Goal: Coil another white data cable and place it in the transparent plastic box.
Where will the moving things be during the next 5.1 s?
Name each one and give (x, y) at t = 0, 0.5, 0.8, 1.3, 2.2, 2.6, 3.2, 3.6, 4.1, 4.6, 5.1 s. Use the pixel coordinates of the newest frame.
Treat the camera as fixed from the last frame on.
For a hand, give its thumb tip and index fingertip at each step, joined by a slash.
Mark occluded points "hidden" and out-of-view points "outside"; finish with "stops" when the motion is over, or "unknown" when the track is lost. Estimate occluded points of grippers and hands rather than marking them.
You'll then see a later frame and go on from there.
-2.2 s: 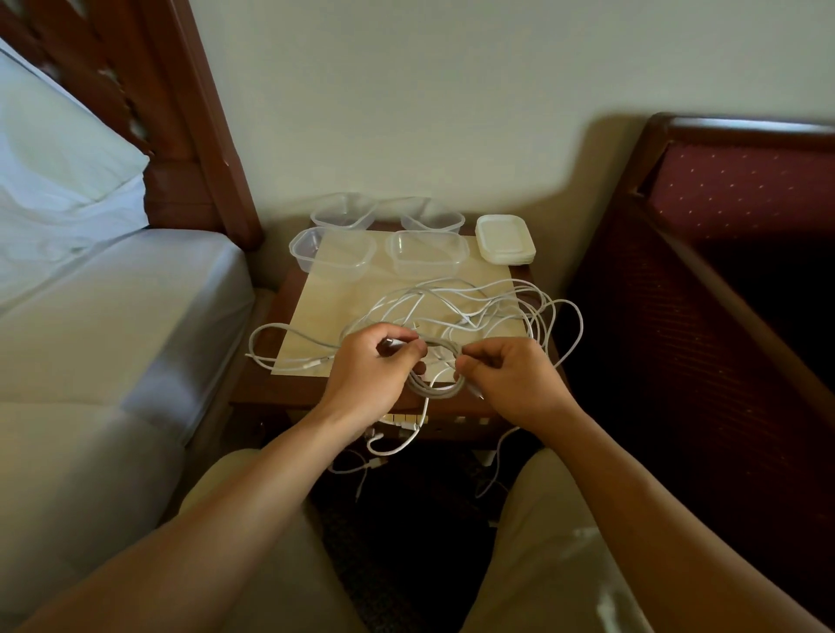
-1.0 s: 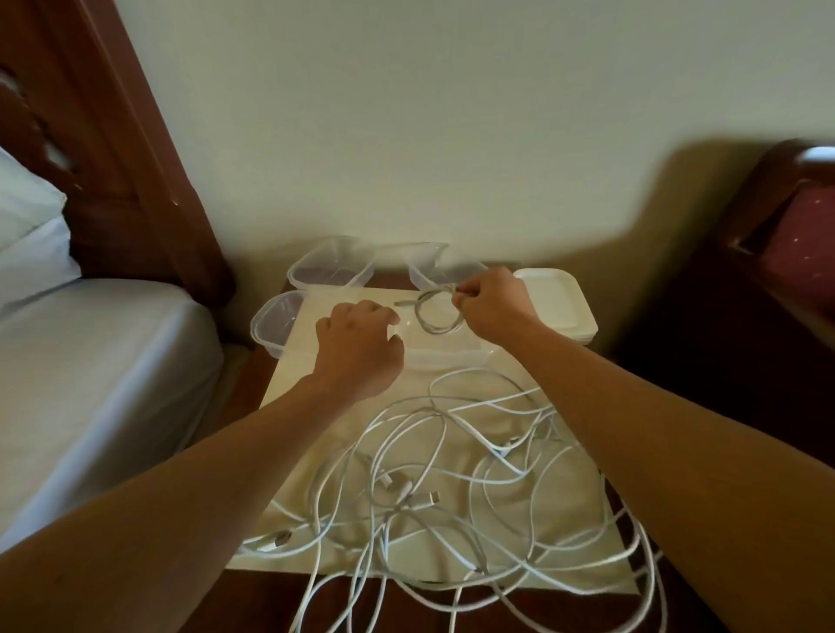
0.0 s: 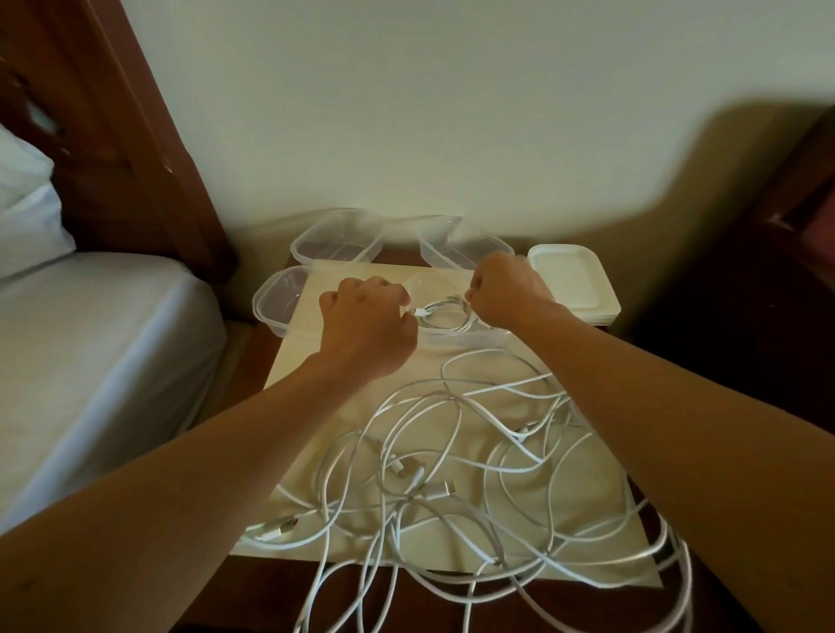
white USB data cable: hidden hidden hidden (595, 490) (577, 465) (819, 562) (747, 631) (592, 495) (538, 460) (529, 607) outside
left hand: (409, 308)/(407, 296) (510, 455)/(512, 432) (644, 499)/(633, 500) (595, 456)/(588, 411) (522, 541)/(559, 517) (609, 540)/(567, 431) (624, 522)/(660, 479) (548, 408)/(567, 436) (477, 463)/(457, 499) (501, 511)/(430, 568) (738, 347)/(706, 460)
right hand: (474, 293)/(476, 293) (561, 351)/(542, 342) (721, 433)/(686, 418) (627, 518)/(605, 519) (737, 402)/(683, 381) outside (751, 508)/(736, 497) (640, 508)/(690, 393) (648, 446)/(616, 423) (556, 505)/(565, 400) (511, 514)/(503, 519)

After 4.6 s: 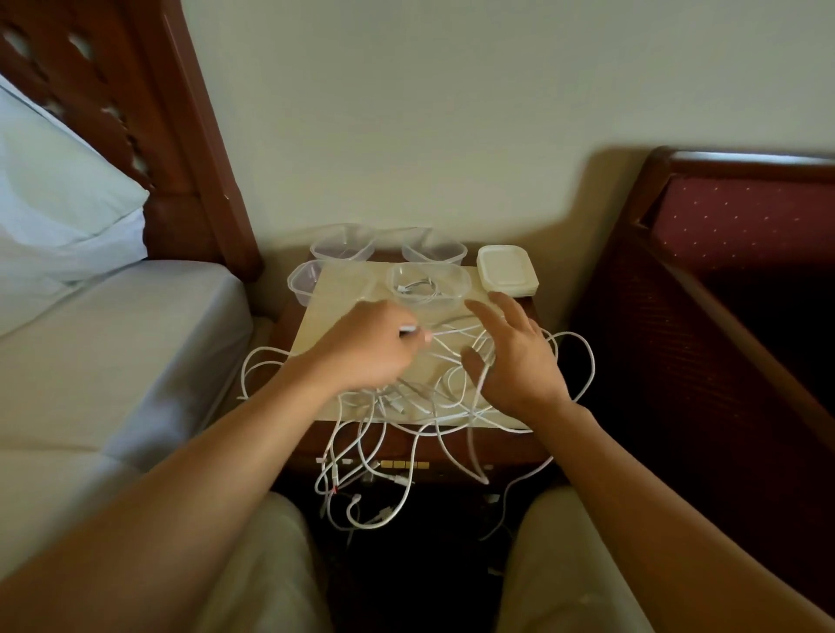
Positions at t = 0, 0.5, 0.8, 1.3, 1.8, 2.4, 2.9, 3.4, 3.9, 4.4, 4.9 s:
white USB data cable: (444, 372) (464, 353) (536, 275) (545, 304) (461, 340) (555, 286) (552, 293) (490, 342) (455, 345) (506, 294) (538, 285)
left hand: (431, 333)/(398, 354) (458, 214)/(460, 248) (415, 354)/(427, 331) (424, 333)/(425, 338) (436, 251)/(450, 269) (403, 373)/(418, 339) (401, 422)/(438, 362) (401, 323)/(415, 321) (432, 323)/(439, 316) (394, 370)/(415, 356) (418, 386)/(414, 326)
right hand: (466, 351)/(469, 298) (432, 323)/(429, 328) (518, 242)/(495, 265) (535, 277)/(514, 281) (435, 332)/(430, 331) (528, 278)/(524, 279) (529, 280)/(523, 283) (477, 351)/(468, 338) (446, 353)/(442, 366) (505, 304)/(492, 311) (525, 297)/(506, 308)

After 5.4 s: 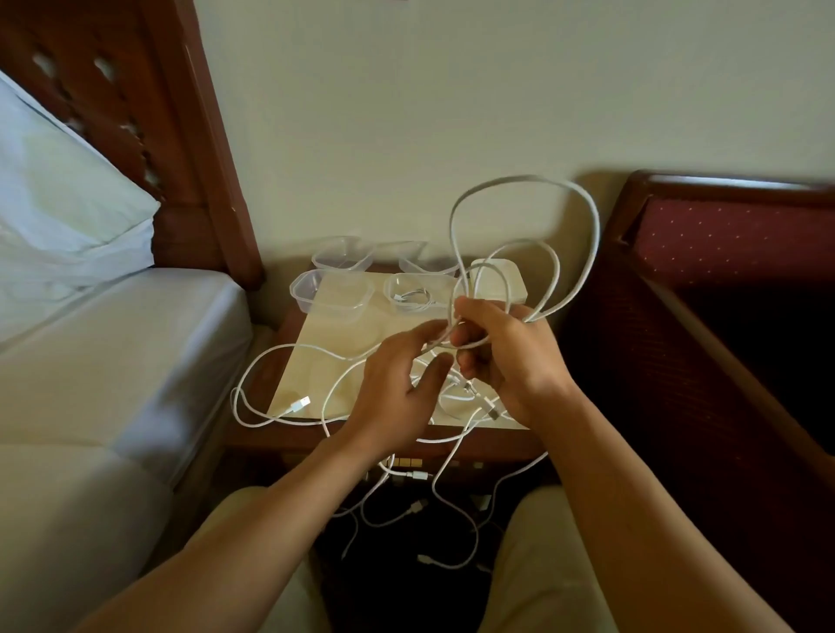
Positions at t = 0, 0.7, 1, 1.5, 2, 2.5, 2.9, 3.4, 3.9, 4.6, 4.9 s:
white USB data cable: (511, 281) (375, 287) (396, 334) (426, 344) (485, 382) (493, 353) (473, 368) (446, 387) (455, 409) (499, 390) (477, 412)
left hand: (447, 352)/(453, 330) (372, 272)/(396, 283) (380, 300)/(391, 340) (420, 363)/(432, 309) (459, 319)/(471, 311) (462, 348)/(455, 380) (465, 377)/(467, 397) (452, 391)/(440, 381) (452, 347)/(457, 357) (476, 461)/(490, 451) (462, 424)/(451, 443)
right hand: (455, 297)/(453, 324) (444, 345)/(437, 330) (440, 370)/(424, 392) (430, 361)/(415, 379) (479, 302)/(438, 306) (527, 289)/(471, 287) (503, 296)/(470, 301) (452, 351)/(450, 410) (451, 351)/(439, 391) (566, 295)/(525, 330) (471, 377)/(480, 415)

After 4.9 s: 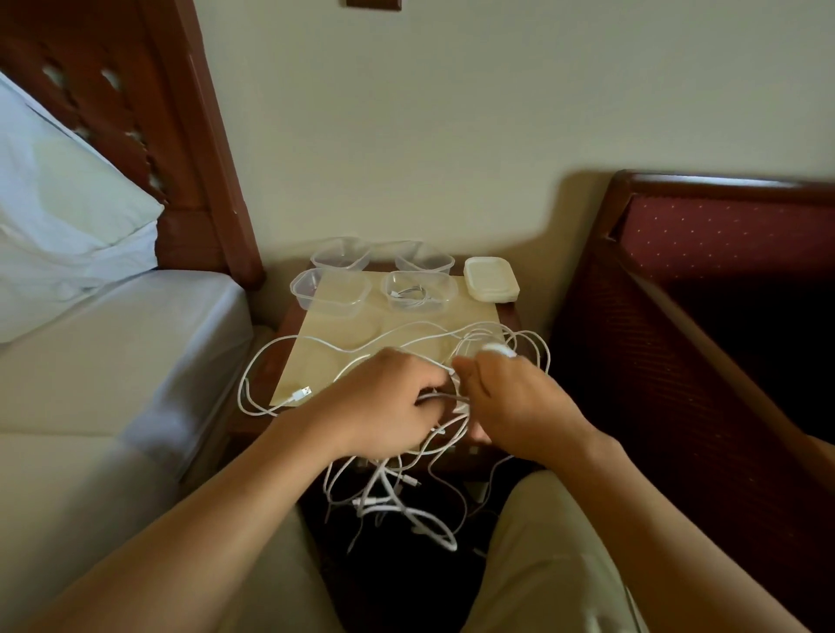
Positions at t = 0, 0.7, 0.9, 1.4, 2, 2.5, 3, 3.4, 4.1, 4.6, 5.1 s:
white USB data cable: (467, 389) (451, 402) (447, 420) (463, 410) (431, 458) (444, 410) (446, 387) (461, 377) (482, 386) (459, 430) (514, 367)
left hand: (453, 399)/(443, 416) (415, 400)/(433, 304) (428, 385)/(465, 364) (445, 464)/(457, 466) (423, 449)/(393, 452) (381, 439)/(416, 363) (410, 421)/(422, 334) (430, 361)/(451, 351) (453, 443)/(451, 473) (414, 364)/(425, 369) (468, 428)/(491, 446)
right hand: (461, 357)/(470, 393) (462, 344)/(465, 384) (457, 355)/(459, 395) (488, 344)/(449, 366) (420, 425)/(426, 491) (467, 356)/(464, 393) (485, 340)/(483, 366) (508, 316)/(501, 339) (459, 357)/(451, 384) (462, 375)/(455, 441) (554, 282)/(508, 300)

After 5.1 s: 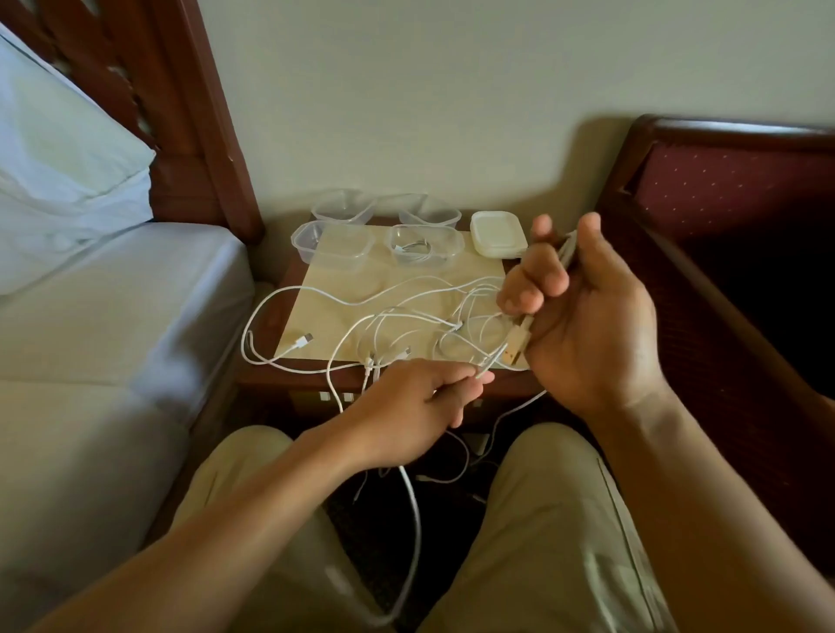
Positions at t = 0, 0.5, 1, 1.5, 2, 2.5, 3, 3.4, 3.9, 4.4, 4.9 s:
white USB data cable: (528, 313) (473, 352) (450, 408) (465, 367) (484, 364) (444, 416) (453, 413) (468, 402) (474, 401) (465, 402) (471, 400)
left hand: (477, 375)/(500, 393) (447, 358)/(439, 359) (419, 339)/(440, 350) (461, 370)/(478, 388) (456, 422)/(461, 430) (416, 385)/(405, 393) (412, 360)/(412, 368) (444, 368)/(467, 380) (450, 369)/(469, 373) (461, 408)/(464, 388) (459, 382)/(463, 372)
right hand: (577, 221)/(527, 239) (464, 329)/(468, 385) (448, 338)/(442, 394) (502, 301)/(473, 333) (499, 303)/(461, 340) (446, 396)/(444, 426) (447, 357)/(433, 442) (480, 332)/(464, 397) (476, 332)/(468, 391) (478, 330)/(464, 389) (484, 331)/(474, 385)

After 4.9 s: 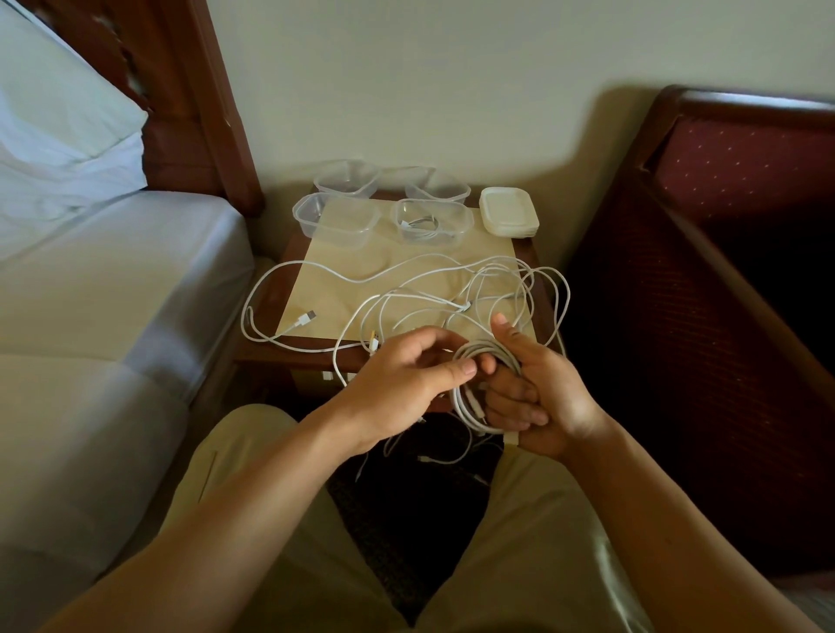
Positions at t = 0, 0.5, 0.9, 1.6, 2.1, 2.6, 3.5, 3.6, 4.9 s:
white USB data cable: (484, 385) (479, 373) (489, 391) (452, 391) (443, 368) (443, 379) (435, 346) stops
left hand: (472, 366)/(476, 355) (484, 380)/(484, 351) (462, 372)/(483, 376) (437, 360)/(473, 358) (419, 348)/(436, 319) (423, 348)/(438, 327) (408, 319)/(430, 305) (409, 320)/(430, 303) (410, 316)/(438, 295)
right hand: (499, 312)/(488, 370) (495, 298)/(477, 362) (492, 320)/(483, 379) (509, 377)/(483, 353) (462, 368)/(460, 361) (441, 370)/(464, 345) (464, 369)/(439, 360) (473, 377)/(445, 374) (453, 341)/(453, 366)

